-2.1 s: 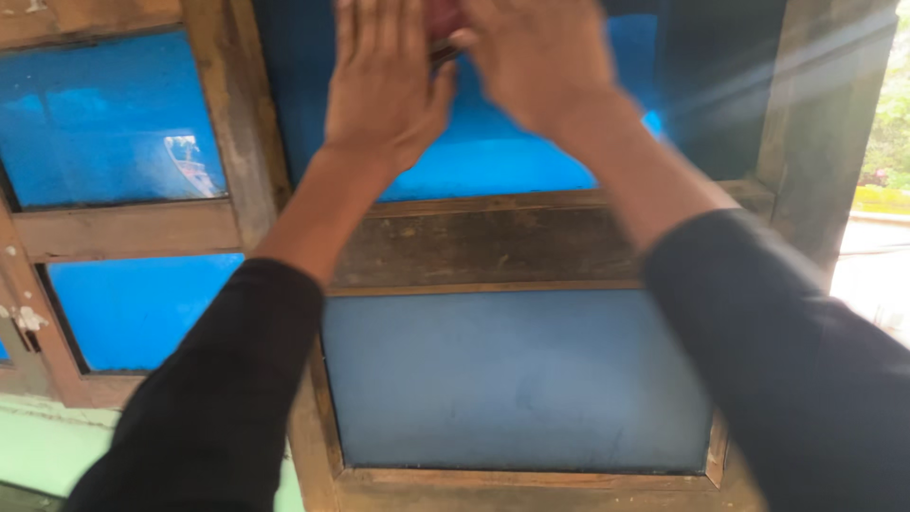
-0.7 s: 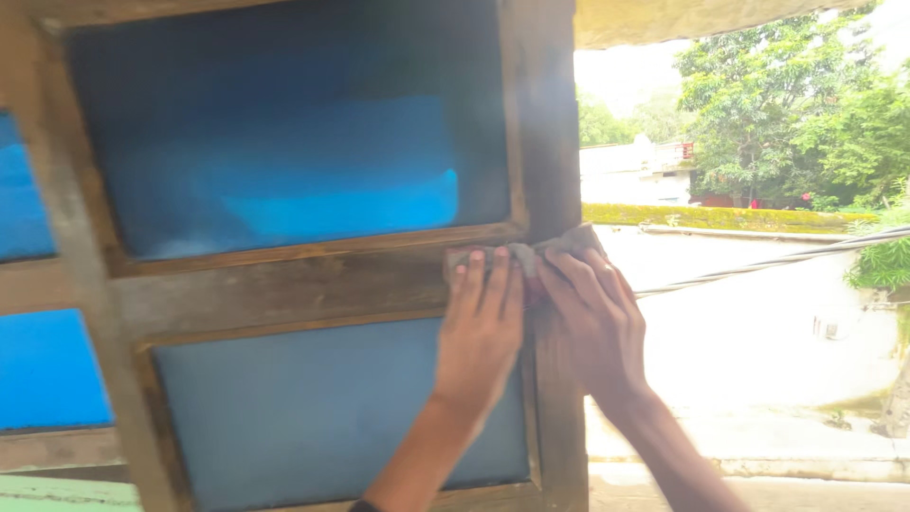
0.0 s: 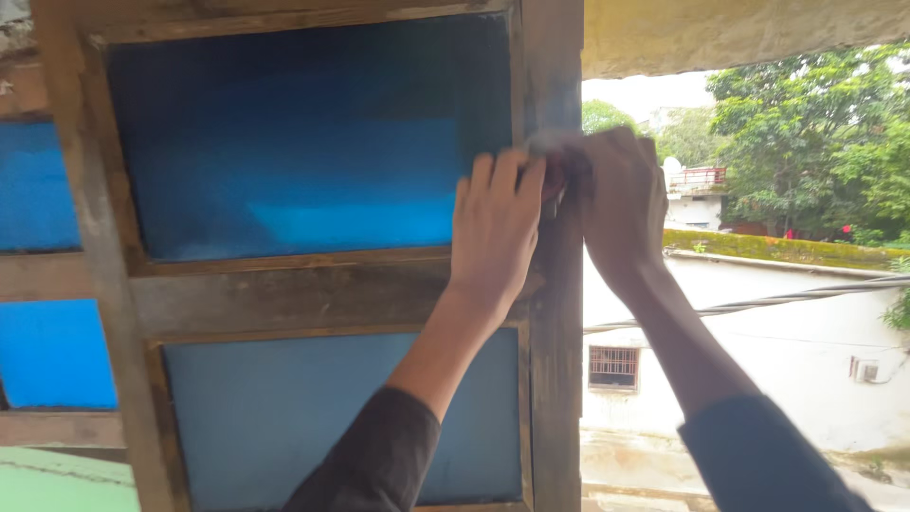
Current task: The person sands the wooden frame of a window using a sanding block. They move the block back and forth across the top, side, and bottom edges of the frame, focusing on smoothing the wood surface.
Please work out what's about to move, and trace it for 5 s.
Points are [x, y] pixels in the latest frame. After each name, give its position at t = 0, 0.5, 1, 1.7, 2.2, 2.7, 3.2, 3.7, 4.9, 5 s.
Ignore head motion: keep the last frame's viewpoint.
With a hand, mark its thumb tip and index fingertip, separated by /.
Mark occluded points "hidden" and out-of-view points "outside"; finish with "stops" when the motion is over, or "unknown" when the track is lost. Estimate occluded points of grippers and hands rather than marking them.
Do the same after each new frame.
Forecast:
grey and maroon sanding pad: [556, 164] [560, 138] [559, 266] [557, 298] [549, 166] [558, 243] [571, 244] [574, 112] [216, 265] [173, 260]
left hand: [523, 218]/[536, 165] [524, 174]/[539, 130] [527, 291]/[541, 263] [518, 313]/[541, 280] [514, 198]/[529, 160] [520, 264]/[537, 226] [536, 271]/[551, 230] [534, 144]/[544, 111] [169, 283]/[194, 255] [139, 281]/[163, 249]
right hand: [579, 166]/[560, 138] [578, 130]/[572, 120] [579, 287]/[571, 261] [577, 306]/[576, 289] [568, 172]/[571, 158] [576, 245]/[577, 234] [592, 266]/[587, 241] [597, 125]/[593, 101] [252, 268]/[237, 250] [215, 259]/[205, 247]

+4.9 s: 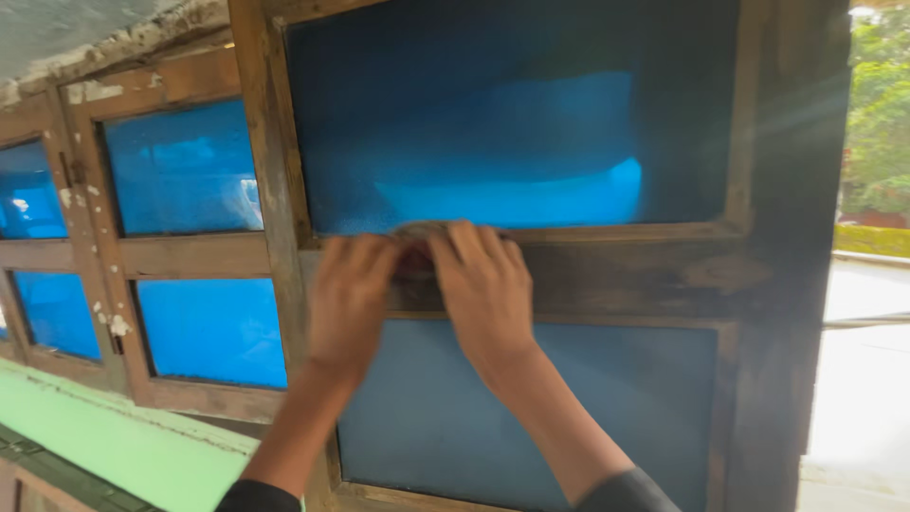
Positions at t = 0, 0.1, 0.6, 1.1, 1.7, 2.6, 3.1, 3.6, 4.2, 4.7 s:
grey and maroon sanding pad: [414, 252] [375, 244] [570, 101] [524, 7] outside [241, 248] [264, 332] [293, 435] [277, 344] [280, 507]
left hand: [371, 267]/[396, 240] [346, 262]/[370, 233] [543, 119]/[558, 73] [487, 5]/outside [195, 17]/outside [233, 273]/[234, 241] [242, 357]/[248, 310] [268, 462]/[281, 416] [250, 362]/[263, 319] outside/[277, 494]
right hand: [446, 258]/[435, 239] [409, 246]/[402, 233] [610, 92]/[590, 82] [574, 7]/outside [272, 13]/outside [284, 247]/[251, 229] [307, 355]/[289, 325] [327, 466]/[309, 411] [300, 372]/[287, 330] outside/[290, 486]

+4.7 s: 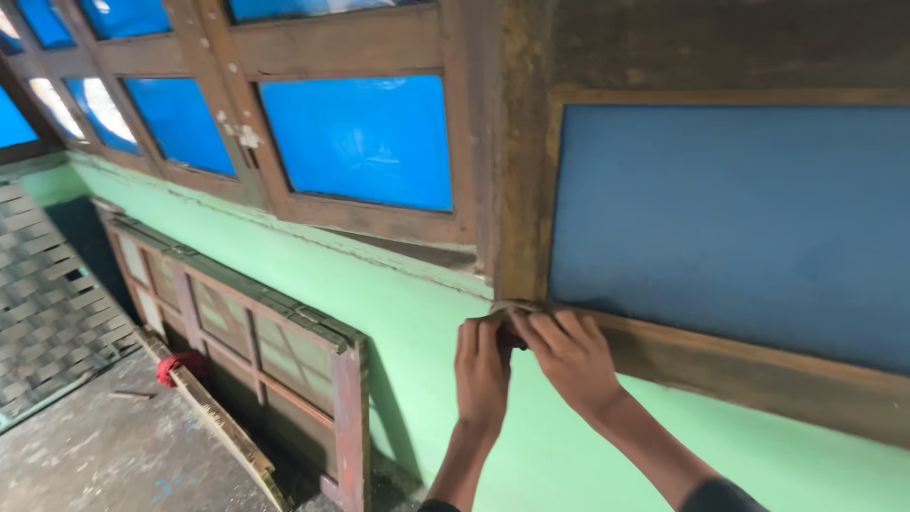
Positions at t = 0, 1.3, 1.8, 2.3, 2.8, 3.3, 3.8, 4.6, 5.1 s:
grey and maroon sanding pad: [510, 326] [663, 361] [598, 326] outside outside [763, 129] [702, 4] hidden outside
left hand: [501, 344]/[507, 314] [654, 389]/[657, 371] [583, 335]/[585, 312] outside outside [727, 148]/[747, 123] [656, 19]/outside unknown
right hand: [538, 336]/[521, 307] [688, 386]/[687, 372] [627, 352]/[618, 335] outside outside [766, 175]/[805, 128] outside unknown

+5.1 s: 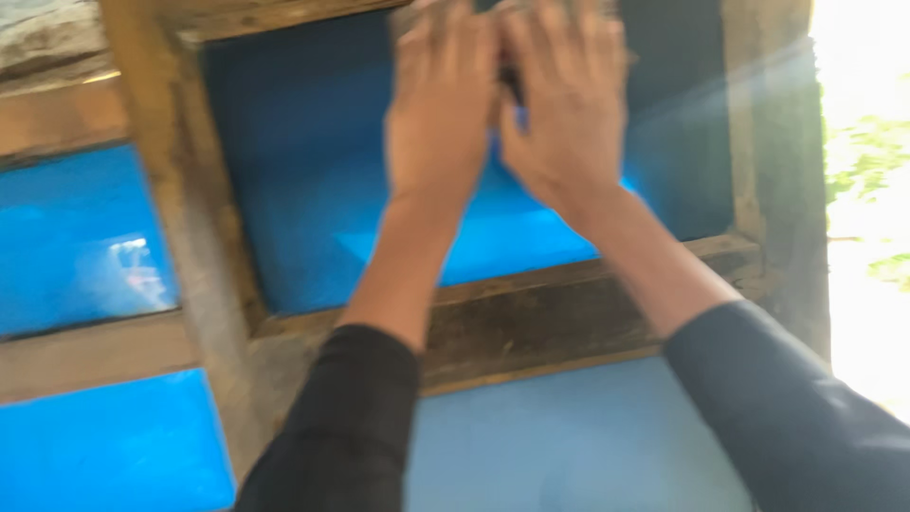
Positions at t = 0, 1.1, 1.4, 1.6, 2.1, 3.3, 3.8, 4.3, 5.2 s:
grey and maroon sanding pad: [505, 50] [691, 196] [728, 192] [592, 218] [415, 267] outside [202, 84] [327, 325] [769, 327]
left hand: [477, 82]/[472, 17] [718, 237]/[648, 164] [744, 240]/[694, 161] [602, 259]/[550, 176] [411, 311]/[409, 258] outside [194, 113]/[189, 68] [308, 387]/[326, 309] [711, 391]/[733, 328]
right hand: [506, 99]/[515, 19] [741, 230]/[704, 189] [769, 217]/[753, 188] [638, 237]/[623, 203] [458, 261]/[431, 236] outside [261, 94]/[221, 55] [415, 325]/[360, 287] [851, 382]/[829, 322]

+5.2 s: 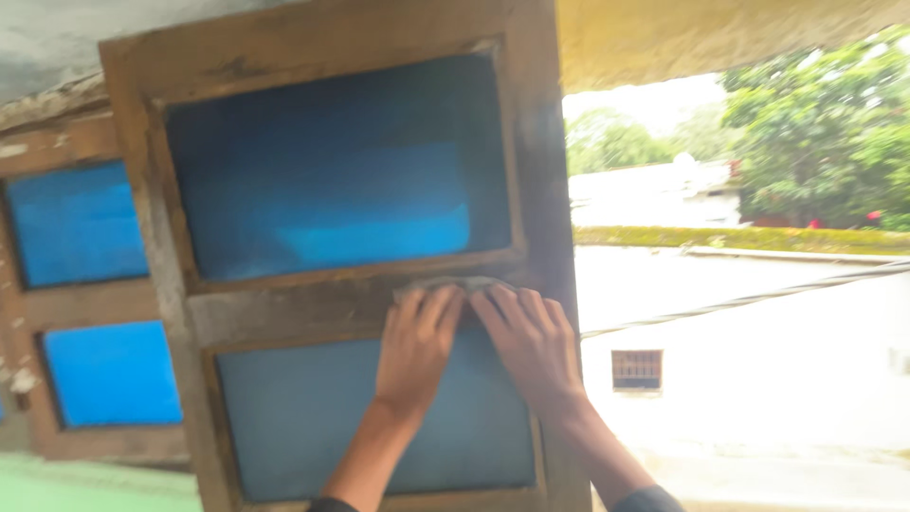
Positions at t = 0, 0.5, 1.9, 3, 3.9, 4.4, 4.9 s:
grey and maroon sanding pad: [466, 294] [552, 118] [557, 344] [383, 505] [142, 392] [97, 155] [35, 52]
left hand: [436, 330]/[453, 294] [531, 149]/[531, 106] [542, 382]/[542, 338] outside/[369, 510] [141, 400]/[130, 377] [108, 180]/[83, 152] [29, 72]/[23, 50]
right hand: [504, 330]/[482, 293] [567, 112]/[564, 108] [577, 343]/[560, 331] outside/[390, 507] [178, 388]/[152, 372] [102, 145]/[89, 142] [53, 33]/[41, 28]

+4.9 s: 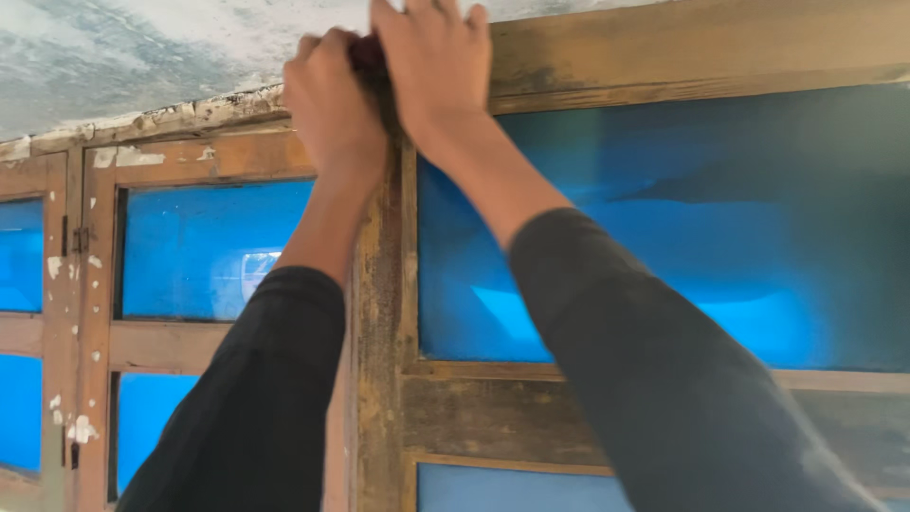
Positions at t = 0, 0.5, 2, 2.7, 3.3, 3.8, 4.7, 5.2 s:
grey and maroon sanding pad: [367, 57] [692, 76] [842, 54] outside outside outside [468, 335] [643, 176]
left hand: [351, 74]/[359, 51] [641, 86]/[650, 71] [775, 57]/[785, 53] [846, 104]/[862, 95] [879, 97]/[889, 91] outside [435, 358]/[450, 333] [600, 224]/[625, 171]
right hand: [393, 42]/[385, 35] [732, 76]/[713, 49] [873, 62]/[858, 32] outside outside outside [502, 343]/[485, 310] [678, 191]/[664, 155]

